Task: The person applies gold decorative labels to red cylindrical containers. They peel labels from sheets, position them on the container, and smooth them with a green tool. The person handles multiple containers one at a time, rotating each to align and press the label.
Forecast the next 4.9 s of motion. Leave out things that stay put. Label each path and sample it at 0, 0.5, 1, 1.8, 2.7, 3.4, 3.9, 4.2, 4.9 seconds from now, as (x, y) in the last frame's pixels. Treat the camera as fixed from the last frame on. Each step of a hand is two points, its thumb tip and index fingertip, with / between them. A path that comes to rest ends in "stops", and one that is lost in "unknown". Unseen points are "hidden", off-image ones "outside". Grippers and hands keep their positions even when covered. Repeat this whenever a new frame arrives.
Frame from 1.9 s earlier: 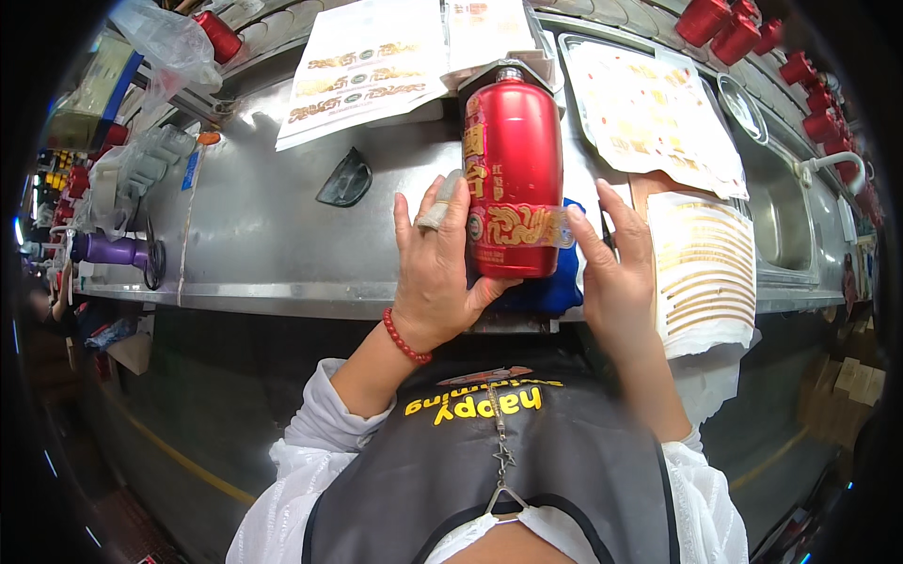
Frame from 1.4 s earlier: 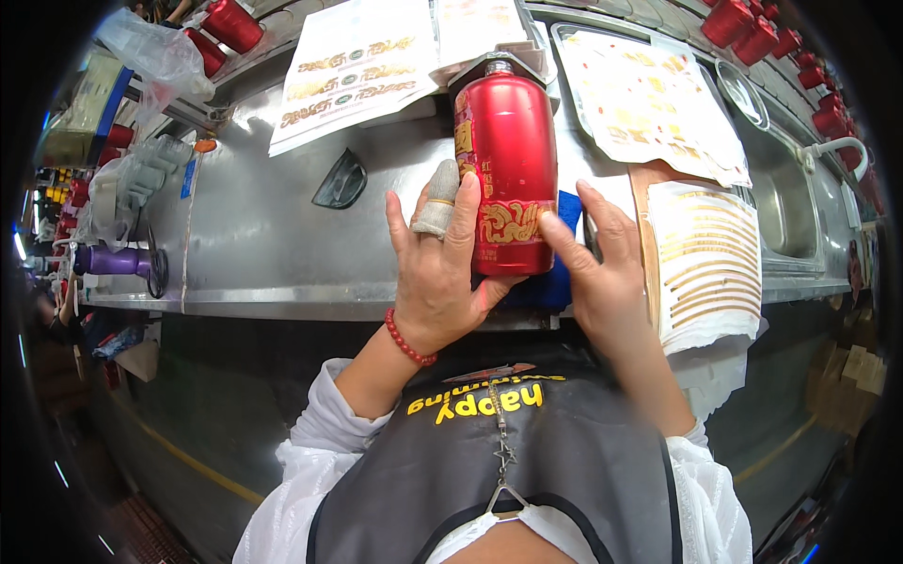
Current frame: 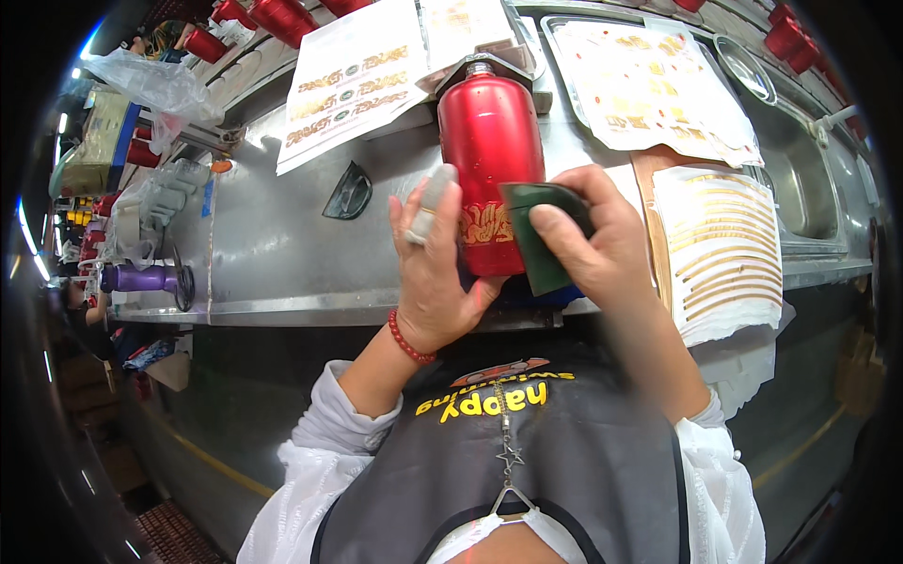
green scraper with black grip: (545, 233) (553, 223) (538, 221) (568, 227) (585, 225) hidden hidden hidden hidden
thin gold strip label: hidden hidden hidden hidden hidden (706, 201) (704, 186) (692, 172) (525, 267)
left hand: (505, 269)/(459, 190) (503, 269)/(445, 175) (512, 269)/(444, 172) (513, 271)/(449, 174) (521, 269)/(443, 172) (506, 269)/(448, 185) (508, 268)/(453, 180) (506, 264)/(450, 181) (502, 270)/(489, 267)
right hand: (538, 210)/(547, 195) (532, 221)/(538, 205) (524, 202)/(531, 188) (563, 199)/(567, 188) (582, 208)/(590, 188) (691, 184)/(684, 163) (688, 185)/(689, 178) (680, 173)/(685, 174) (550, 276)/(561, 263)

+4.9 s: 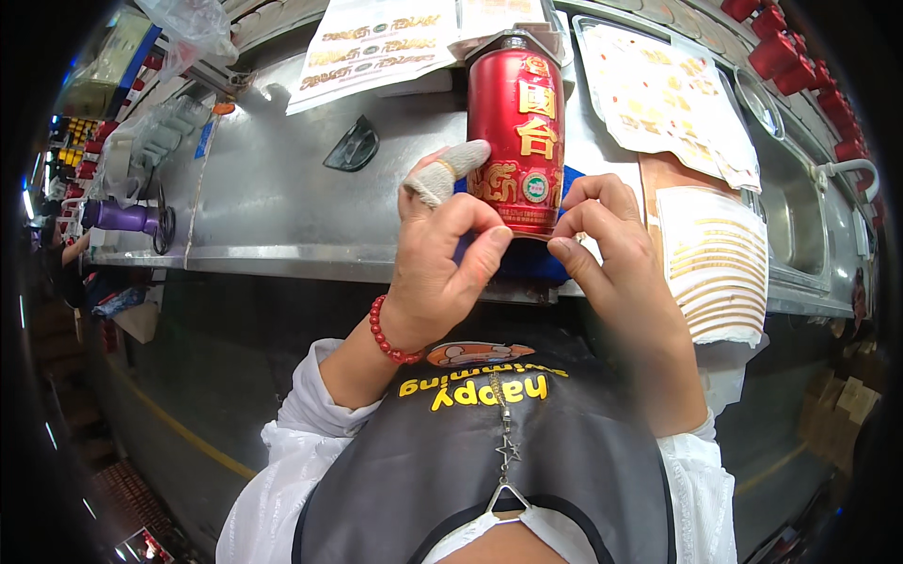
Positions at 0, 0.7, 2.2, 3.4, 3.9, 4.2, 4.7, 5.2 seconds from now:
left hand: (509, 233)/(496, 229) (474, 224)/(468, 227) (494, 218)/(469, 157) (514, 224)/(468, 161) (483, 210)/(471, 159) (489, 217)/(471, 159) (481, 260)/(494, 225) (489, 218)/(461, 179)
right hand: (554, 248)/(567, 237) (542, 234)/(565, 234) (563, 233)/(586, 239) (557, 232)/(576, 236) (551, 232)/(579, 234) stops

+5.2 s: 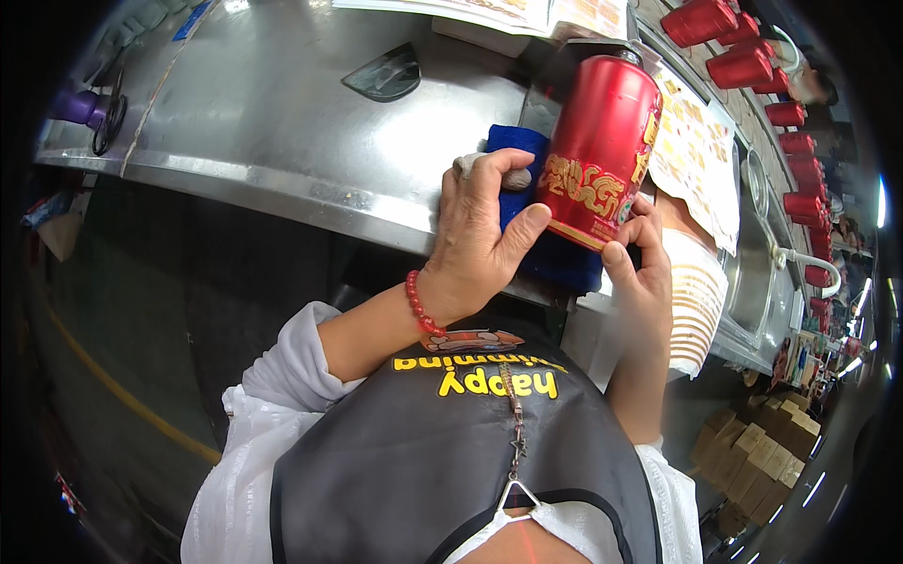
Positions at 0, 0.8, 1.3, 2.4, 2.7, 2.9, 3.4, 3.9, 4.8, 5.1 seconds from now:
thin gold strip label: (576, 235) (590, 245) (585, 246) (586, 246) (594, 248) (593, 247) (593, 246) (582, 242) stops
left hand: (546, 213)/(520, 159) (542, 273)/(571, 275) (518, 253)/(550, 272) (529, 243)/(563, 257) (537, 248)/(560, 269) (556, 238)/(598, 242) (535, 249)/(560, 275) (524, 252)/(546, 263) (547, 253)/(575, 268) (556, 233)/(606, 234)
right hand: (599, 243)/(616, 254) (595, 254)/(604, 252) (613, 260)/(621, 267) (614, 267)/(620, 272) (611, 261)/(616, 267) (606, 256)/(614, 262) (608, 253)/(613, 258) (610, 260)/(616, 263) (605, 252)/(611, 258) (599, 249)/(609, 252)

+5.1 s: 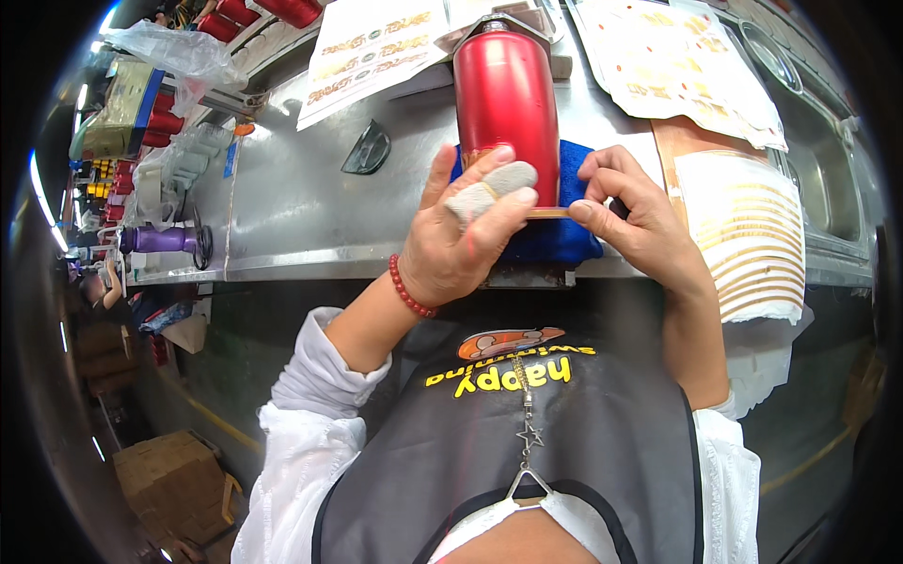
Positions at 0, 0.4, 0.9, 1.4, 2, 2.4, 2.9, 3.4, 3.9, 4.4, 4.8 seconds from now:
thin gold strip label: (546, 213) (549, 213) (542, 213) (534, 214) (517, 214) (515, 214) (521, 215) (532, 214) stops
left hand: (512, 218)/(534, 197) (503, 246)/(526, 248) (514, 203)/(469, 136) (538, 224)/(507, 145) (533, 225)/(469, 128) (522, 229)/(458, 136) (530, 233)/(461, 126) (525, 211)/(462, 120) (529, 212)/(465, 119) (527, 206)/(462, 117) (501, 251)/(523, 235)
right hand: (571, 212)/(593, 211) (573, 210)/(596, 211) (581, 212)/(607, 212) (572, 210)/(596, 208) (557, 211)/(584, 211) (557, 211)/(582, 211) (554, 227)/(581, 212) (550, 224)/(572, 211) stops

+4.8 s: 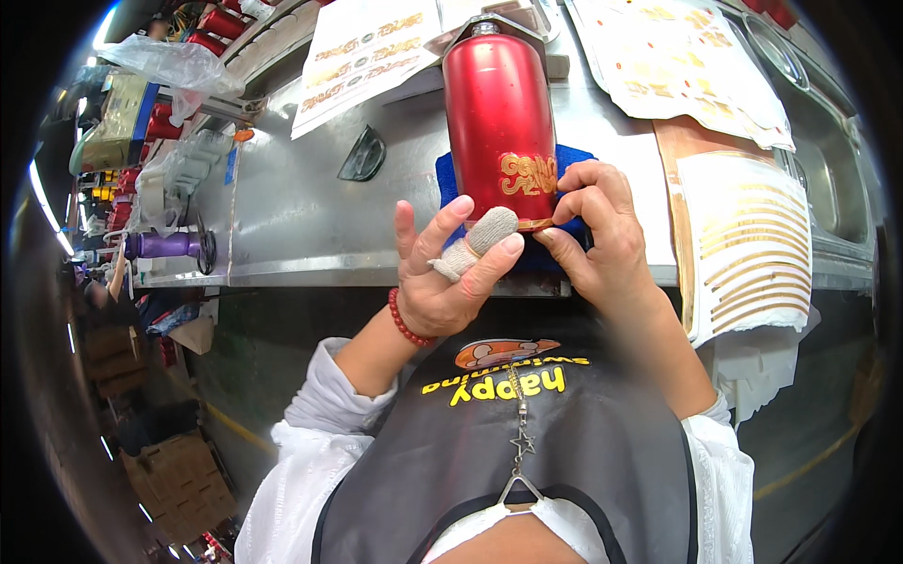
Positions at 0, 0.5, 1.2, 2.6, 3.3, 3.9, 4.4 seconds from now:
green scraper with black grip: hidden (637, 209) (563, 232) hidden hidden hidden hidden
thin gold strip label: (531, 224) (522, 222) (498, 223) (508, 258) (519, 254) (517, 249) (514, 235)
left hand: (494, 261)/(515, 245) (484, 240)/(495, 201) (497, 234)/(462, 157) (495, 257)/(437, 174) (517, 256)/(468, 168) (518, 254)/(469, 165) (527, 239)/(458, 144)
right hand: (543, 231)/(565, 218) (602, 204)/(612, 163) (556, 205)/(560, 191) (712, 49)/(691, 40) outside outside (566, 30)/(577, 10)

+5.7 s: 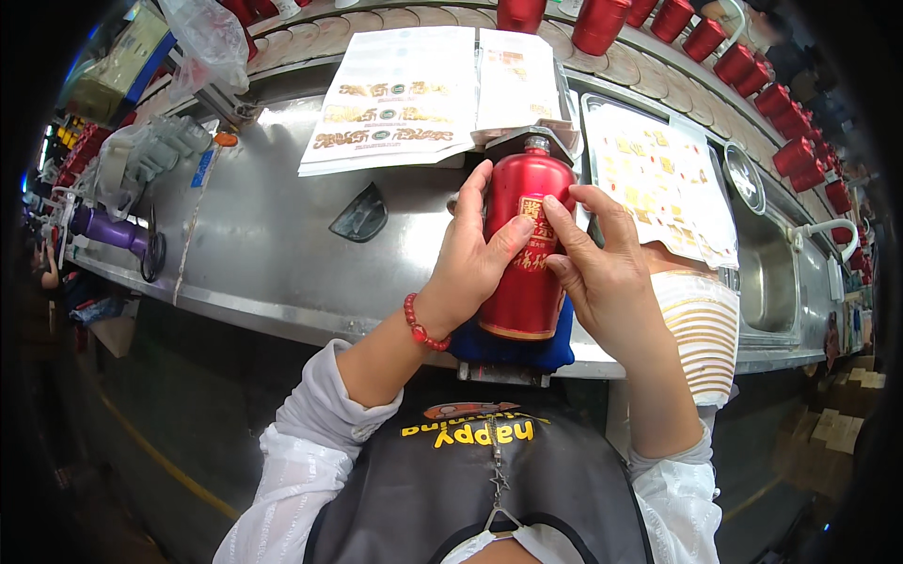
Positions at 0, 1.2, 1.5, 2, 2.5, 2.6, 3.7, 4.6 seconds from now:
green scraper with black grip: hidden hidden hidden hidden (610, 249) (604, 238) (608, 255) (573, 235)
left hand: (521, 220)/(488, 169) (521, 240)/(487, 172) (520, 236)/(488, 175) (527, 239)/(487, 172) (526, 234)/(486, 169) (525, 234)/(484, 169) (533, 236)/(557, 188) (525, 362)/(560, 351)
right hand: (554, 257)/(549, 203) (547, 277)/(543, 219) (547, 275)/(542, 217) (549, 277)/(546, 219) (586, 252)/(592, 206) (582, 240)/(590, 206) (595, 255)/(603, 241) (566, 210)/(571, 200)

